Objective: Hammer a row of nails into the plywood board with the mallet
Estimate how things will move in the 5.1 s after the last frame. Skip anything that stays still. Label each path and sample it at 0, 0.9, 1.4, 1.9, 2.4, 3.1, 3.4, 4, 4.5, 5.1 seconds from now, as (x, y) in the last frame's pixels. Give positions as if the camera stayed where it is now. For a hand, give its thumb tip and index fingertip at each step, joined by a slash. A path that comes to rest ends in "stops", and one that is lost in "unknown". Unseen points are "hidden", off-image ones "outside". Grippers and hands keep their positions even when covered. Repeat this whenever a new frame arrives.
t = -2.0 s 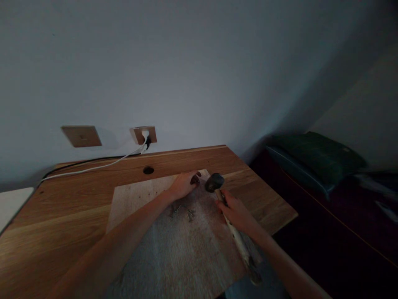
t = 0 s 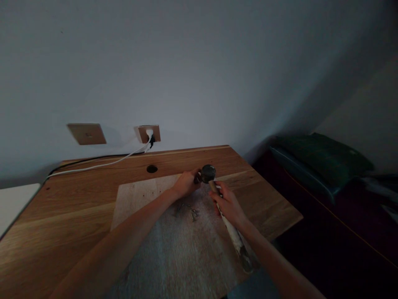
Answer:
black-headed mallet with pale handle: (225, 216) (227, 219) (228, 217) (230, 223) (229, 223) (230, 224) (230, 224) (229, 223) (217, 221) (225, 228)
left hand: (198, 185)/(203, 176) (197, 184)/(203, 176) (197, 185)/(203, 176) (188, 210)/(190, 205) (192, 181)/(196, 180) (191, 183)/(196, 182) (191, 183)/(195, 181) (188, 184)/(195, 181) (188, 185)/(195, 175) (187, 185)/(194, 177)
right hand: (209, 191)/(208, 187) (208, 191)/(209, 187) (210, 191)/(211, 187) (215, 195)/(215, 190) (215, 195)/(215, 192) (216, 195)/(215, 192) (216, 195)/(215, 192) (213, 194)/(213, 190) (201, 193)/(199, 189) (205, 198)/(204, 194)

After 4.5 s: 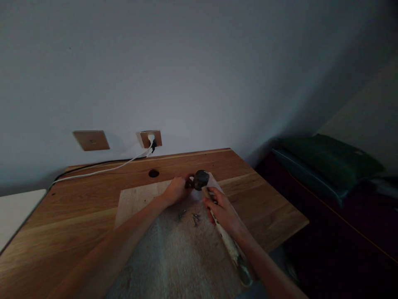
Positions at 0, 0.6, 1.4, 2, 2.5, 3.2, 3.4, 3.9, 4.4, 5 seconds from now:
black-headed mallet with pale handle: (220, 227) (228, 233) (230, 239) (231, 242) (224, 235) (211, 227) (211, 228) (224, 243) stops
left hand: (189, 189)/(197, 179) (189, 190)/(196, 181) (175, 211)/(181, 214) (181, 191)/(188, 189) (181, 191)/(188, 184) (180, 192)/(188, 181) (180, 191)/(188, 181) (179, 223)/(183, 223) (174, 191)/(180, 190) (173, 193)/(175, 193)
right hand: (202, 197)/(201, 193) (207, 202)/(206, 198) (213, 210)/(211, 207) (213, 210)/(211, 206) (203, 205)/(203, 201) (192, 199)/(192, 196) (194, 200)/(194, 197) (205, 213)/(204, 210) stops

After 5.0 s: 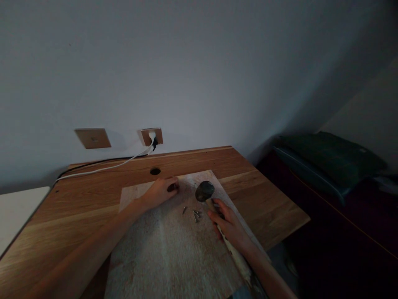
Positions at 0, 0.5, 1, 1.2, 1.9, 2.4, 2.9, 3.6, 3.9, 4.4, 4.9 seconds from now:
black-headed mallet with pale handle: (225, 239) (220, 234) (207, 225) (206, 225) (219, 234) (221, 235) (221, 235) (219, 237) (204, 228) (199, 228) (225, 235)
small metal nail: hidden hidden hidden hidden hidden (182, 196) (171, 184) (172, 188) (172, 185) (170, 186) hidden
left hand: (175, 190)/(176, 190) (176, 190)/(181, 181) (175, 190)/(181, 182) (174, 191)/(182, 180) (180, 205)/(183, 197) (174, 201)/(179, 204) (168, 189)/(170, 189) (169, 191)/(171, 190) (166, 193)/(173, 184) (165, 193)/(174, 181) (186, 207)/(189, 204)
right hand: (206, 210)/(205, 205) (199, 205)/(199, 201) (188, 198)/(188, 195) (187, 197)/(187, 194) (198, 207)/(197, 203) (202, 208)/(200, 204) (201, 207)/(201, 204) (199, 208)/(198, 203) (183, 200)/(183, 196) (178, 201)/(179, 197) (205, 210)/(204, 207)

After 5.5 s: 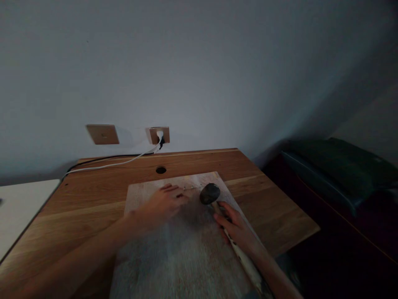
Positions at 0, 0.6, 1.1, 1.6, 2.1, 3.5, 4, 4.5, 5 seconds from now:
black-headed mallet with pale handle: (231, 240) (226, 240) (201, 230) (197, 230) (215, 236) (225, 240) (218, 239) (192, 229) (194, 229)
small metal nail: (187, 199) (169, 189) (169, 187) (167, 187) hidden hidden hidden hidden hidden
left hand: (182, 202)/(187, 203) (166, 191)/(169, 192) (164, 194)/(172, 188) (164, 194)/(171, 181) (169, 199)/(177, 187) (160, 193)/(166, 192) (160, 194)/(166, 187) (157, 196)/(162, 188) (156, 196)/(163, 183)
right hand: (212, 213)/(211, 209) (207, 213)/(206, 209) (180, 201)/(180, 197) (175, 204)/(175, 200) (192, 206)/(191, 201) (206, 213)/(206, 210) (196, 211)/(195, 207) (170, 204)/(169, 200) (172, 204)/(171, 201)

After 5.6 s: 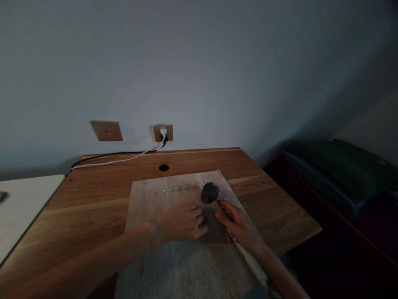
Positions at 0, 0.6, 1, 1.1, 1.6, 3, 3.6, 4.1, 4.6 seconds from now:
black-headed mallet with pale handle: (235, 238) (224, 241) (205, 235) (196, 232) (186, 232) (200, 238) stops
plywood board: (192, 233) (192, 233) (192, 233) (192, 233) (192, 233) (192, 233) (229, 216) (248, 207) (200, 224)
small metal nail: (204, 219) (156, 190) (152, 192) (152, 191) (146, 188) (173, 192) stops
left hand: (202, 226)/(208, 239) (155, 190)/(158, 190) (154, 194)/(155, 194) (153, 194)/(157, 190) (151, 194)/(157, 183) (136, 223)/(137, 207) (198, 239)/(201, 221) (246, 263)/(242, 237) (157, 253)/(163, 244)
right hand: (213, 212)/(211, 209) (203, 213)/(202, 210) (181, 207)/(180, 203) (173, 204)/(172, 201) (163, 206)/(160, 201) (225, 233)/(219, 217) (289, 216)/(286, 208) (305, 213)/(303, 209) (277, 229)/(273, 218)

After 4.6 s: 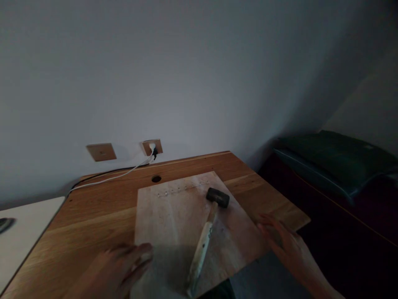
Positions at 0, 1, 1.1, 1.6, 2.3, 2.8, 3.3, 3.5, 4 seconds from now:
plywood board: (190, 228) (174, 238) stops
left hand: (147, 259)/(154, 251) (145, 199)/(150, 201) (146, 199)/(150, 202) (149, 198)/(151, 202) (155, 198)/(157, 200) (154, 197)/(156, 200) (155, 203)/(157, 205) (159, 214)/(164, 203) (166, 259)/(171, 229)
right hand: (260, 225)/(259, 215) (186, 192)/(187, 188) (185, 193)/(187, 190) (178, 193)/(178, 195) (169, 190)/(165, 193) (167, 194)/(163, 199) (168, 197)/(161, 199) (172, 206)/(162, 200) (221, 210)/(218, 202)

